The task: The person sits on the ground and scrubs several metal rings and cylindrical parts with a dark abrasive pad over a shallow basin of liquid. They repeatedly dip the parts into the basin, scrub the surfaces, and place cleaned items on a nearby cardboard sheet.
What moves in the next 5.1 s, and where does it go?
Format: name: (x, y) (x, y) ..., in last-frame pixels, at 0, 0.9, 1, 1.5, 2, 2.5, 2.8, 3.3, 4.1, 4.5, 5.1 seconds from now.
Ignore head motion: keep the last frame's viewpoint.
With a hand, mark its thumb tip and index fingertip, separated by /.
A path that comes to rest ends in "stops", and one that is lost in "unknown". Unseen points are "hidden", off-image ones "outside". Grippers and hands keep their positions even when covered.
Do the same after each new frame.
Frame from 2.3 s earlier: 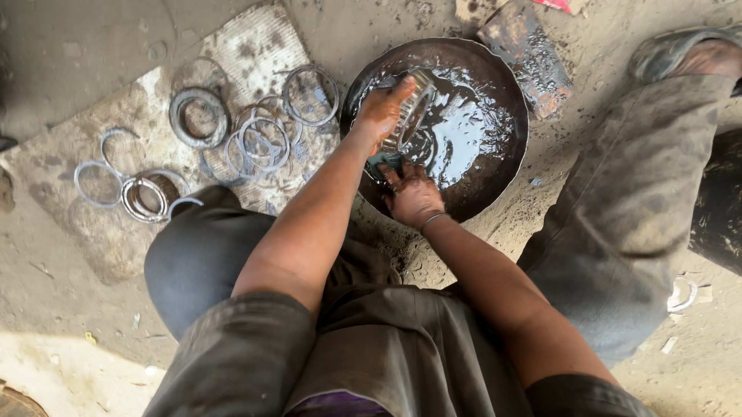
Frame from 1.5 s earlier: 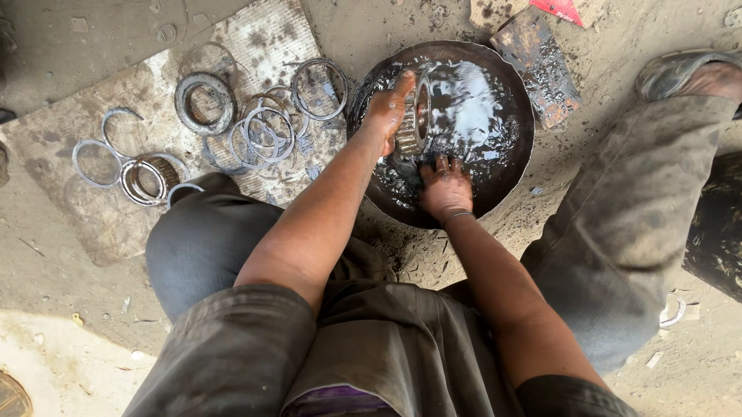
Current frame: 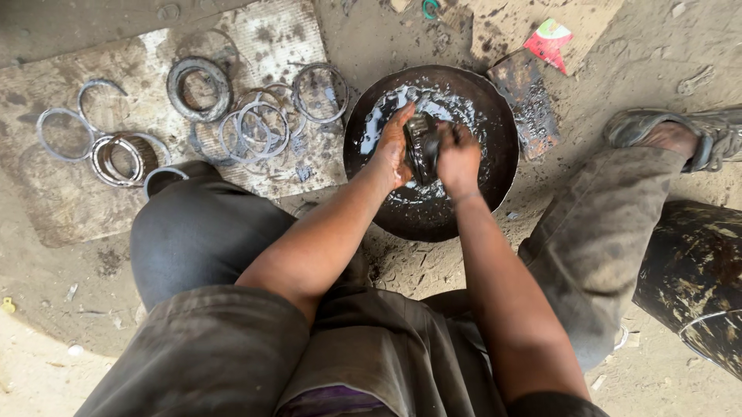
tapered roller bearing: (415, 148) (414, 146) (418, 143) (401, 150) (400, 147) (411, 139) (408, 142) (394, 156) (392, 165) (406, 164) (403, 160)
dark scrubbing pad: (430, 145) (429, 153) (429, 147) (451, 147) (434, 162) (417, 152) (446, 141) (442, 167) (414, 150) (426, 154) (433, 162)
left hand: (407, 104)/(415, 118) (412, 107)/(422, 126) (415, 111)/(423, 130) (405, 115)/(403, 137) (390, 104)/(398, 130) (410, 113)/(418, 130) (411, 112)/(399, 132) (387, 107)/(379, 125) (404, 109)/(385, 117) (436, 124)/(415, 132) (427, 117)/(402, 119)
right hand: (441, 131)/(437, 137) (421, 148)/(437, 135) (425, 143)/(436, 136) (448, 145)/(476, 131) (431, 168)/(444, 146) (411, 152)/(427, 134) (434, 138)/(452, 134) (440, 178)/(442, 162) (413, 166)/(421, 148) (414, 174)/(420, 166) (431, 173)/(440, 167)

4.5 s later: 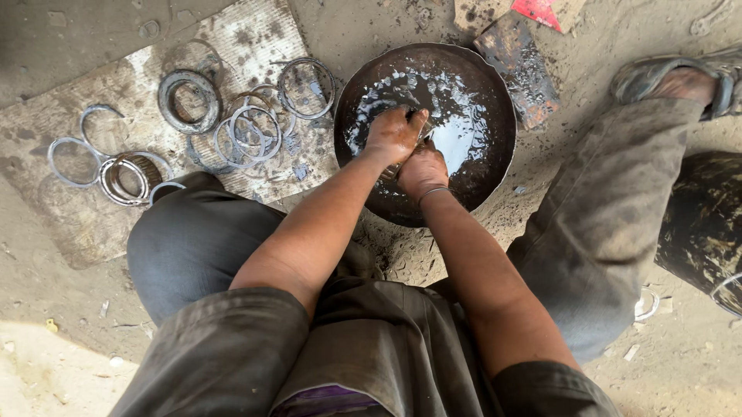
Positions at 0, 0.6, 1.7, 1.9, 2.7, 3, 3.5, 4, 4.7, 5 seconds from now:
tapered roller bearing: (400, 153) (398, 149) (401, 155) (405, 153) (398, 144) (400, 144) (399, 145) (395, 142) (406, 137) (412, 150)
dark scrubbing pad: (422, 141) (428, 149) (412, 166) (420, 156) (448, 126) (461, 123) (449, 130) (412, 134) (419, 145) (427, 135)
left hand: (426, 109)/(407, 120) (417, 104)/(394, 108) (417, 111)/(404, 125) (418, 109)/(406, 123) (403, 96)/(380, 108) (401, 94)/(385, 116) (397, 94)/(388, 118) (400, 103)/(411, 119) (398, 103)/(413, 123) (409, 118)/(414, 130)
right hand: (411, 163)/(417, 154) (427, 160)/(436, 153) (419, 152)/(416, 155) (429, 146)/(420, 147) (481, 119)/(486, 109) (450, 165)/(450, 132) (446, 166)/(438, 136) (399, 163)/(414, 138) (416, 157)/(424, 146) (422, 147)/(439, 130)

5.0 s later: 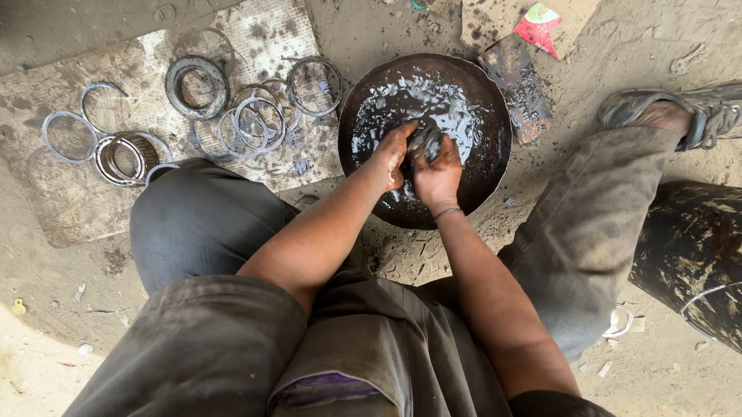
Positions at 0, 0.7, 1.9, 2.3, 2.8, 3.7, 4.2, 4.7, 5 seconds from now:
dark scrubbing pad: (427, 139) (431, 134) (420, 146) (414, 156) (426, 148) (466, 141) (440, 178) (420, 156) (424, 150)
left hand: (411, 122)/(414, 134) (409, 121)/(409, 130) (405, 119)/(414, 138) (399, 110)/(402, 133) (406, 117)/(391, 133) (406, 118)/(408, 138) (398, 121)/(407, 135) (401, 119)/(413, 131) (402, 119)/(406, 133)
right hand: (421, 150)/(439, 135) (422, 142)/(429, 133) (408, 156)/(416, 142) (403, 169)/(412, 155) (413, 162)/(417, 144) (455, 172)/(470, 140) (447, 194)/(446, 172) (406, 161)/(419, 145) (421, 144)/(442, 135)

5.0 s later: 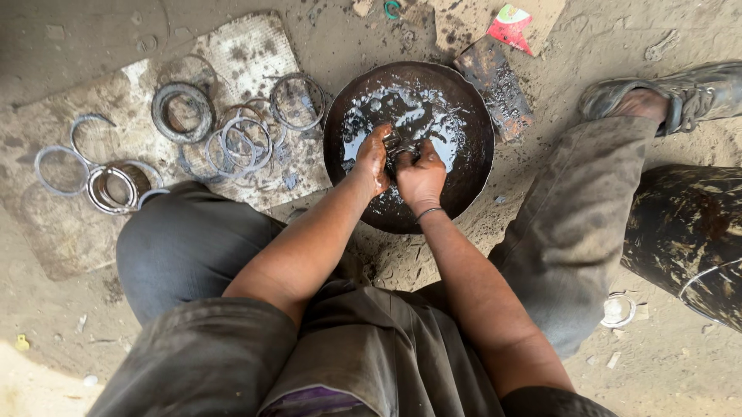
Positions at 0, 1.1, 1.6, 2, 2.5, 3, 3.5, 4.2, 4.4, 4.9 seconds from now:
tapered roller bearing: (393, 155) hidden (349, 167) (376, 161) (375, 166) (375, 167) (389, 167) (404, 170) (404, 168) (398, 175)
dark scrubbing pad: (409, 155) (380, 117) (376, 165) (393, 156) (418, 152) (420, 175) (425, 131) (448, 178) (455, 175) (459, 155)
right hand: (405, 150)/(426, 140) (372, 116)/(387, 91) (368, 174)/(362, 160) (385, 154)/(403, 147) (416, 157)/(420, 153) (424, 195)/(412, 172) (407, 131)/(428, 119) (456, 137)/(433, 128) (462, 133)/(438, 134) (439, 151)/(433, 159)

